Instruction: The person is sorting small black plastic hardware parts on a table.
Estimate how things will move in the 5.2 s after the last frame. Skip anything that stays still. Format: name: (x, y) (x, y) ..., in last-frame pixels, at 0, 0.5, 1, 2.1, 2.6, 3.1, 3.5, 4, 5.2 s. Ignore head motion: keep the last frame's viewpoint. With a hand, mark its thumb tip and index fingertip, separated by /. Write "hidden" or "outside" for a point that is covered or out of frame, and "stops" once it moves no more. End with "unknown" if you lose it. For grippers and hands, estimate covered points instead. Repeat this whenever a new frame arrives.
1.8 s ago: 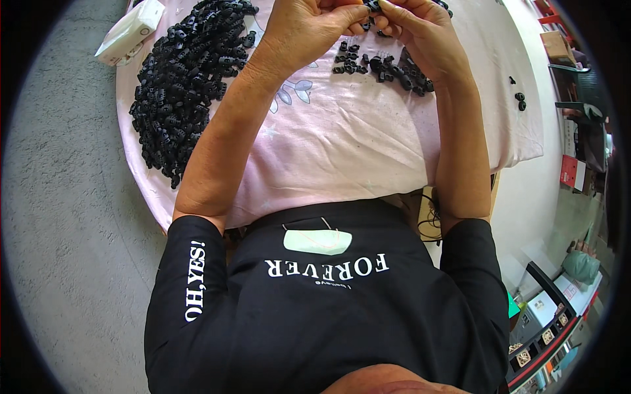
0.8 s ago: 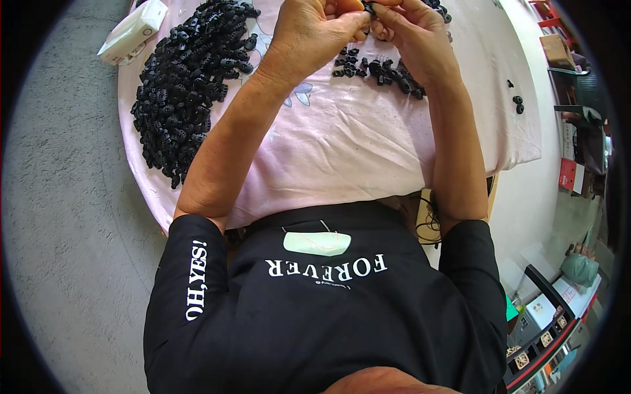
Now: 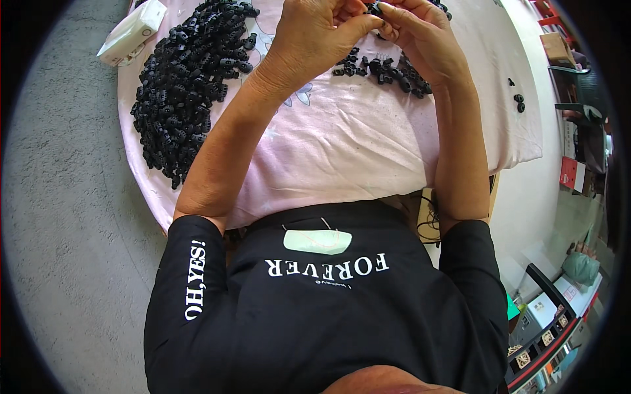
left hand: (373, 19)/(368, 6) (367, 10)/(365, 5) (365, 8)/(365, 5) (368, 17)/(369, 17) (367, 18)/(367, 22) (358, 18)/(359, 20) (360, 12)/(361, 5) (373, 28)/(376, 5) (215, 29)/(218, 21)
right hand: (383, 2)/outside (383, 1)/outside (385, 1)/outside (383, 5)/outside (379, 10)/(366, 1) (376, 9)/outside (380, 4)/outside (379, 9)/outside (383, 46)/(385, 42)

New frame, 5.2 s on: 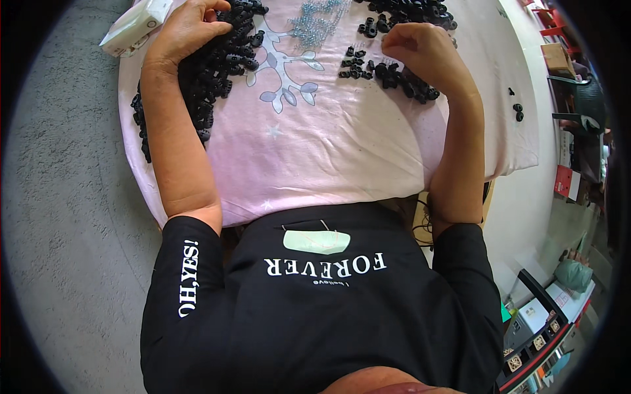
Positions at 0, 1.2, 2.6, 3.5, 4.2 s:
small black plastic clip: hidden (393, 32) (395, 12) (378, 11) (368, 16)
left hand: (221, 24)/(224, 16) (340, 44)/(346, 39) (354, 32)/(357, 30) (353, 2)/(355, 2) (354, 6)/(356, 6)
right hand: (388, 50)/(390, 46) (401, 28)/(398, 27) (406, 23)/(404, 18) (377, 13)/(372, 9) (370, 20)/(365, 17)

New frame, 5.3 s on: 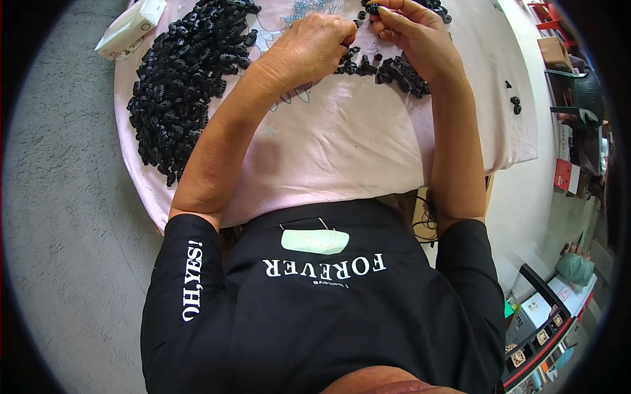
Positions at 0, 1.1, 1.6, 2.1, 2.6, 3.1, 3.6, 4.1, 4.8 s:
small black plastic clip: (372, 9) (365, 11) (366, 12) (374, 7) (371, 15) (369, 22) hidden hidden hidden
left hand: (341, 46)/(346, 43) (347, 7)/(352, 8) (352, 10)/(355, 14) (367, 10)/(364, 7) (373, 31)/(375, 4) (373, 35)/(374, 17) outside (241, 4)/(238, 3) (373, 36)/(379, 37)
right hand: (380, 9)/(372, 6) (374, 9)/(366, 8) (370, 8)/(364, 9) (381, 4)/outside (380, 7)/outside (374, 14)/outside (393, 18)/(391, 20) (408, 24)/(405, 19) (385, 17)/(385, 17)

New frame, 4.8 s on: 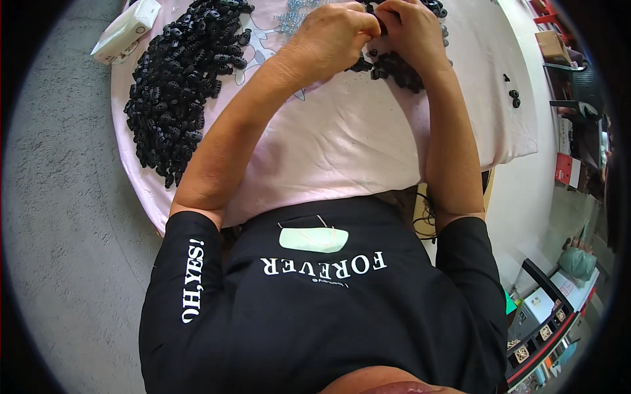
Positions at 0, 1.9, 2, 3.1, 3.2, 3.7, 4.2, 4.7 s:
small black plastic clip: (382, 28) (363, 8) (363, 8) (358, 4) (358, 4) (358, 10) (369, 2) (369, 4)
left hand: (369, 32)/(375, 33) (348, 7)/(354, 7) (349, 8)/(354, 8) outside outside (348, 6)/(346, 7) (299, 23)/(304, 20) (335, 42)/(341, 39)
right hand: (381, 13)/(381, 13) (364, 6)/outside (363, 7)/outside (366, 6)/outside (366, 6)/outside (365, 9)/(356, 3) (374, 4)/outside (375, 2)/outside

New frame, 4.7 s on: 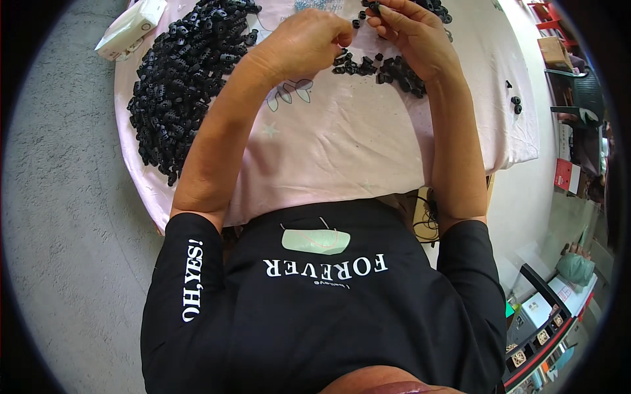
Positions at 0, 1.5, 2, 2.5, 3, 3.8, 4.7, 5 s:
small black plastic clip: (374, 7) (360, 14) (353, 16) (356, 12) (364, 12) (375, 22) hidden hidden
left hand: (339, 44)/(345, 42) (348, 11)/(349, 12) (338, 17)/(342, 18) (345, 11)/(343, 12) (357, 13)/(356, 9) (372, 41)/(383, 18) (211, 8)/(207, 4) outside
right hand: (380, 6)/(371, 2) (366, 11)/(360, 11) (360, 16)/(353, 14) (364, 11)/(355, 10) (372, 9)/(359, 3) (397, 25)/outside (461, 1)/(453, 1) (464, 12)/(460, 14)

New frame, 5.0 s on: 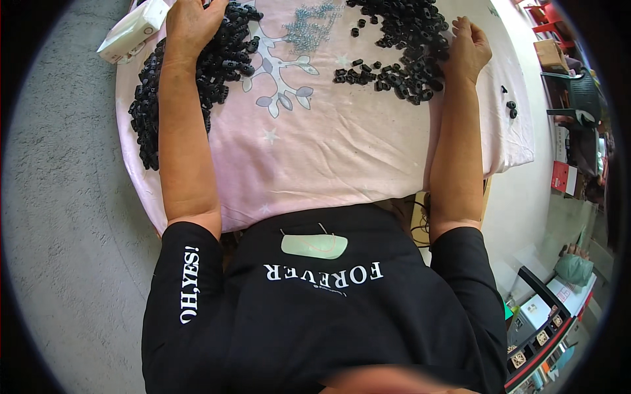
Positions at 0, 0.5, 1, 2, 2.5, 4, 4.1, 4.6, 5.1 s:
pile of small black plastic parts: (412, 42) (401, 41) (392, 40) (386, 26) (371, 41) stops
left hand: outside outside (337, 18)/(333, 14) (389, 79)/(403, 64) (405, 111)/(412, 110) (333, 30)/(339, 29) (328, 26)/(334, 24) (294, 34)/(303, 30) (286, 52)/(288, 49)
right hand: (462, 18)/(458, 21) (442, 4)/outside (458, 10)/(438, 6) (457, 13)/(435, 2) (470, 22)/(457, 15) (390, 16)/(388, 12) (391, 15)/(387, 10) (395, 8)/outside (401, 9)/(398, 1)

